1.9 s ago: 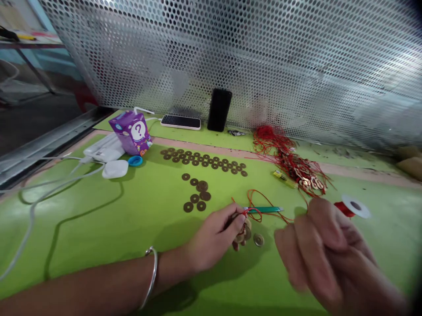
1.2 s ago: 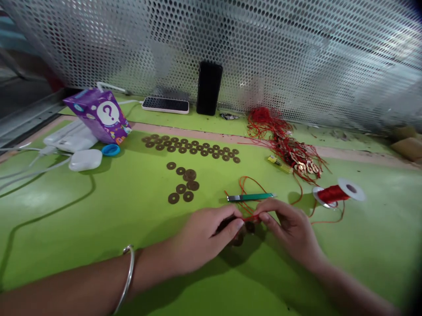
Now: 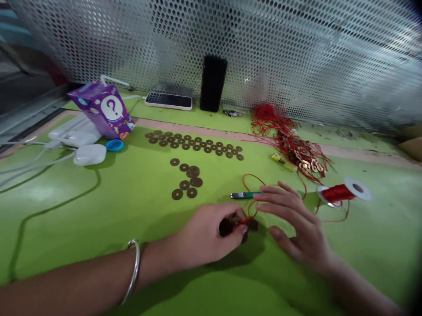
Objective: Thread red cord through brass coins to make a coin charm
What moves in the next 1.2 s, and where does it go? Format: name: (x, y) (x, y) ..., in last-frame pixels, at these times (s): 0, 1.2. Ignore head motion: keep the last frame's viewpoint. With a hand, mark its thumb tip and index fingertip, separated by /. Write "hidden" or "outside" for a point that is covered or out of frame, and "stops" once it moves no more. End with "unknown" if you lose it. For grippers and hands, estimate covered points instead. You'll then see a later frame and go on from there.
right hand: (266, 222)/(257, 209) (262, 222)/(256, 220)

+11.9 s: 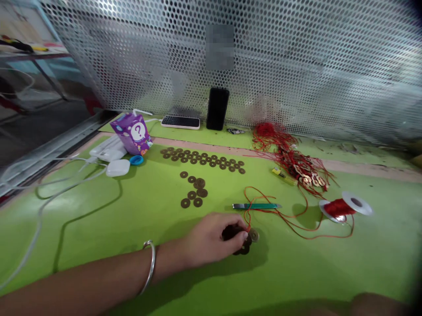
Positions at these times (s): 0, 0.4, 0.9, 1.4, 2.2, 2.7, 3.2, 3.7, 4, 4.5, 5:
brass coin charm with red cord: (239, 240) (229, 238) (143, 199) (153, 203) (172, 203) stops
green craft knife: (256, 206) (256, 206) (256, 206) (260, 208) (307, 193) (337, 191) (353, 194) (310, 200) (302, 202) stops
length of red cord: (255, 189) (255, 189) (255, 189) (255, 189) (255, 189) (242, 195) (211, 219) (219, 216) (220, 222) (207, 246) (209, 247)
left hand: (245, 236)/(245, 243) (241, 234)/(240, 237) (151, 189)/(154, 197) (165, 198)/(167, 192) (231, 205)/(242, 205) (236, 211)/(235, 213) (205, 218)/(204, 226) (207, 227)/(216, 228) (210, 235)/(218, 236) (201, 250)/(200, 256) (200, 251)/(198, 259)

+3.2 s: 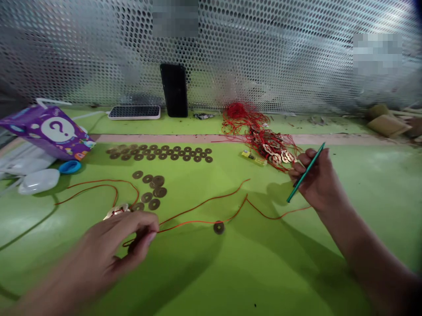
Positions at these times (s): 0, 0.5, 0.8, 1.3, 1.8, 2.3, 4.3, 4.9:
green craft knife: (306, 173) (266, 187) (257, 192) (264, 188) stops
length of red cord: (165, 226) (176, 220) (181, 226) (169, 254) (171, 254) (171, 252) (157, 227) (165, 225)
left hand: (148, 231)/(151, 239) (154, 240)/(167, 238) (161, 246)/(174, 243) (153, 265)/(154, 271) (153, 265)/(153, 274) (159, 258)/(158, 267) (44, 214)/(33, 257) (108, 208)/(98, 231)
right hand: (323, 148)/(307, 161) (256, 186)/(250, 180) (244, 201)/(241, 199) (248, 193)/(245, 190) (246, 194)/(240, 182) (246, 193)/(242, 188) (247, 208)/(238, 208) (250, 196)/(244, 191)

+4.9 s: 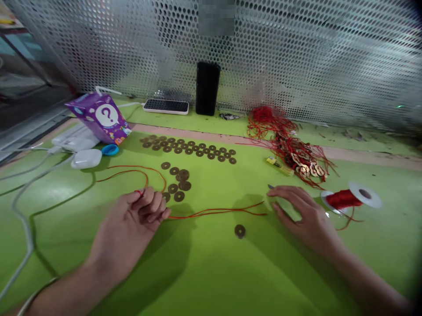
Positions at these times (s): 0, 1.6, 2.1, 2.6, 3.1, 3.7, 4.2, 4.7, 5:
length of red cord: (188, 216) hidden (232, 215) (161, 218) stops
single brass coin: (240, 231) (251, 243) (268, 211) (271, 200) (273, 197) (271, 204) stops
right hand: (275, 203)/(269, 196) (257, 244)/(252, 248) (275, 214)/(276, 213) (280, 204)/(278, 202) (281, 202)/(281, 202) (281, 211)/(280, 213) (280, 217)/(279, 219) (280, 216)/(280, 215) (278, 214)/(281, 214)

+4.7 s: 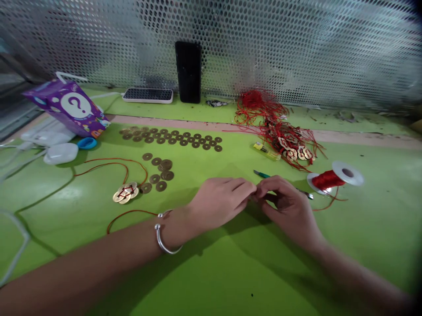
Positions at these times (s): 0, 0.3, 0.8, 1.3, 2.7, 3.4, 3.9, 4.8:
length of red cord: (138, 211) (138, 210) (138, 211) (137, 211) (138, 211) (137, 211) (208, 199) (193, 243)
single brass coin: (254, 190) (254, 190) (254, 190) (255, 190) hidden (246, 200) hidden hidden
left hand: (246, 196)/(248, 197) (247, 197)/(250, 197) (244, 194)/(251, 189) (248, 197)/(254, 192) (249, 198)/(249, 198) (233, 205)/(236, 207) (175, 199)/(182, 198) (191, 220)/(194, 219)
right hand: (261, 200)/(259, 200) (259, 199)/(259, 199) (260, 196)/(262, 193) (256, 199)/(264, 198) (259, 198)/(255, 195) (259, 205)/(249, 210) (268, 192)/(250, 186) (220, 216)/(204, 208)

